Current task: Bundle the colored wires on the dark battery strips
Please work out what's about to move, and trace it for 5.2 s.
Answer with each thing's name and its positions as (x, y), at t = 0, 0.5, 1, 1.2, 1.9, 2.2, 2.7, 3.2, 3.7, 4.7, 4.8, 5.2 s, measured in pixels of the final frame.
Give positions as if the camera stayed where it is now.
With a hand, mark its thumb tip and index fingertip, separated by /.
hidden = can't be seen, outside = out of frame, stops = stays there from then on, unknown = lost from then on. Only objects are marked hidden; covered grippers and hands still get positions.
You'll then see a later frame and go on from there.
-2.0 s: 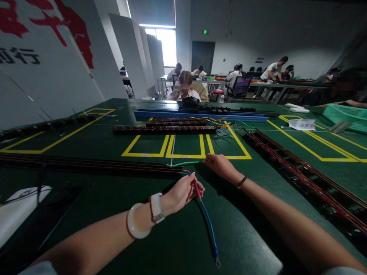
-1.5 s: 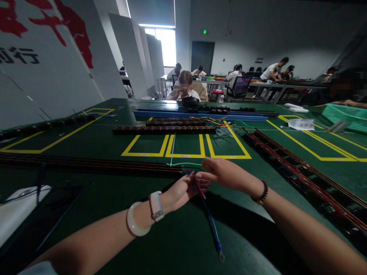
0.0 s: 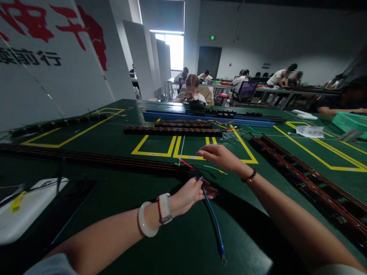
long dark battery strip with colored wires and white zip tie: (100, 161) (108, 161) stops
left hand: (204, 179)/(209, 183) (203, 182)/(197, 196) (203, 181)/(195, 194) (199, 189)/(197, 199) (201, 184)/(198, 199) (199, 182)/(198, 193) (204, 180)/(204, 199) (205, 178)/(209, 187) (205, 176)/(207, 179) (206, 177)/(212, 180) (205, 177)/(211, 180) (204, 173)/(208, 181)
right hand: (199, 156)/(198, 157) (207, 170)/(207, 172) (209, 162)/(204, 160) (202, 162)/(190, 159) (206, 180)/(198, 177) (204, 180)/(201, 163) (202, 182)/(208, 188) (206, 183)/(211, 186) (206, 187)/(204, 184) (200, 200)/(204, 194) (204, 199)/(206, 196) (217, 181)/(221, 186)

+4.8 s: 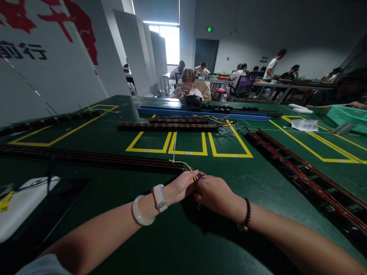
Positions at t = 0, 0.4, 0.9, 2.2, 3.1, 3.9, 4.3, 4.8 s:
left hand: (200, 172)/(205, 175) (198, 168)/(202, 176) (199, 170)/(200, 177) (197, 170)/(202, 177) (197, 170)/(201, 177) (197, 173)/(196, 186) (198, 177)/(196, 193) (200, 177)/(197, 191)
right hand: (198, 194)/(200, 191) (211, 176)/(214, 180) (208, 157)/(210, 158) (190, 149)/(191, 152) (208, 154)/(206, 158) (206, 154)/(204, 157) (199, 153)/(188, 158) (197, 172)/(193, 159)

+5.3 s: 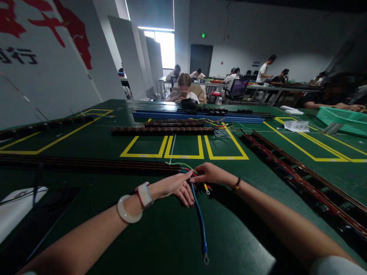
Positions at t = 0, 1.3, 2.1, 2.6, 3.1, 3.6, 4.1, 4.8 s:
long dark battery strip with colored wires and white zip tie: (95, 166) (92, 165) (91, 167) (89, 166) (90, 165) (91, 164) (89, 165) (80, 165)
left hand: (194, 171)/(195, 190) (194, 175)/(197, 179) (194, 179)/(195, 180) unknown
right hand: (190, 182)/(196, 181) (193, 186)/(195, 183) (195, 191)/(188, 189) (190, 187)/(186, 186) (205, 155)/(204, 154) (203, 162)/(202, 160) (190, 192)/(186, 192) (173, 151)/(175, 154)

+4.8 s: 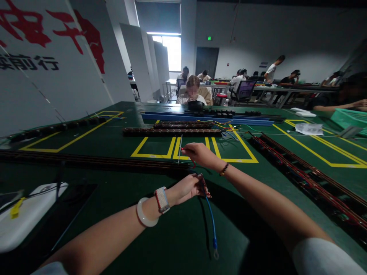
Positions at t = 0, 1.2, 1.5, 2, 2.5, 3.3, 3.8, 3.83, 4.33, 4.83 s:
long dark battery strip with colored wires and white zip tie: (100, 163) (103, 162) (104, 163) (99, 163) (99, 163) (96, 164) (101, 154) (103, 153) (148, 143) (152, 139)
left hand: (202, 178)/(205, 182) (203, 179)/(195, 189) (203, 176)/(194, 193) (199, 194)/(192, 201) (203, 189)/(196, 198) (197, 190)/(193, 196) (202, 190)/(196, 197) (202, 190)/(196, 197) (177, 147)/(173, 135) (170, 143)/(172, 134)
right hand: (183, 152)/(185, 155) (210, 170)/(208, 170) (212, 163)/(210, 164) (191, 171)/(191, 174) (201, 174)/(204, 170) (183, 173)/(188, 165) (196, 155)/(197, 149) (198, 153)/(200, 147) (228, 143)/(231, 140) (226, 140)/(233, 138)

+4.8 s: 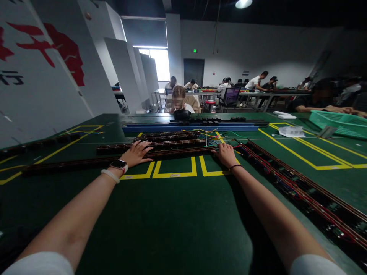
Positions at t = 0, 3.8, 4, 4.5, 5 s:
long dark battery strip with colored wires and white zip tie: (127, 159) (135, 154) stops
dark battery strip with green, red and blue wires: (298, 173) (120, 183) (119, 182) (110, 191) (112, 188)
left hand: (151, 160)/(153, 149) outside outside outside (148, 198)/(149, 183)
right hand: (212, 151)/(219, 147) (89, 193)/(109, 180) (95, 194)/(111, 177) (198, 205)/(214, 197) (207, 209)/(210, 211)

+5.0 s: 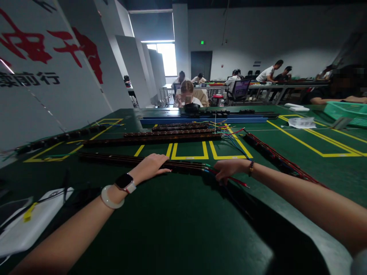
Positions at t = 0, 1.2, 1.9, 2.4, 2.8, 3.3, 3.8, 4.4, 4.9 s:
dark battery strip with green, red and blue wires: (143, 162) (130, 161) stops
left hand: (171, 170)/(170, 161) (155, 167)/(154, 159) (200, 172)/(208, 176) (200, 173)/(205, 176) (199, 172)/(204, 174) (200, 172)/(206, 173) (201, 174)/(205, 175) (201, 172)/(204, 174) (198, 171)/(203, 175)
right hand: (217, 181)/(220, 182) (196, 181)/(196, 184) (199, 177)/(201, 176) (200, 183)/(196, 178) (202, 175)/(215, 178) (206, 181)/(208, 188) (205, 186)/(205, 183) (205, 192)/(207, 185) (215, 164)/(220, 169)

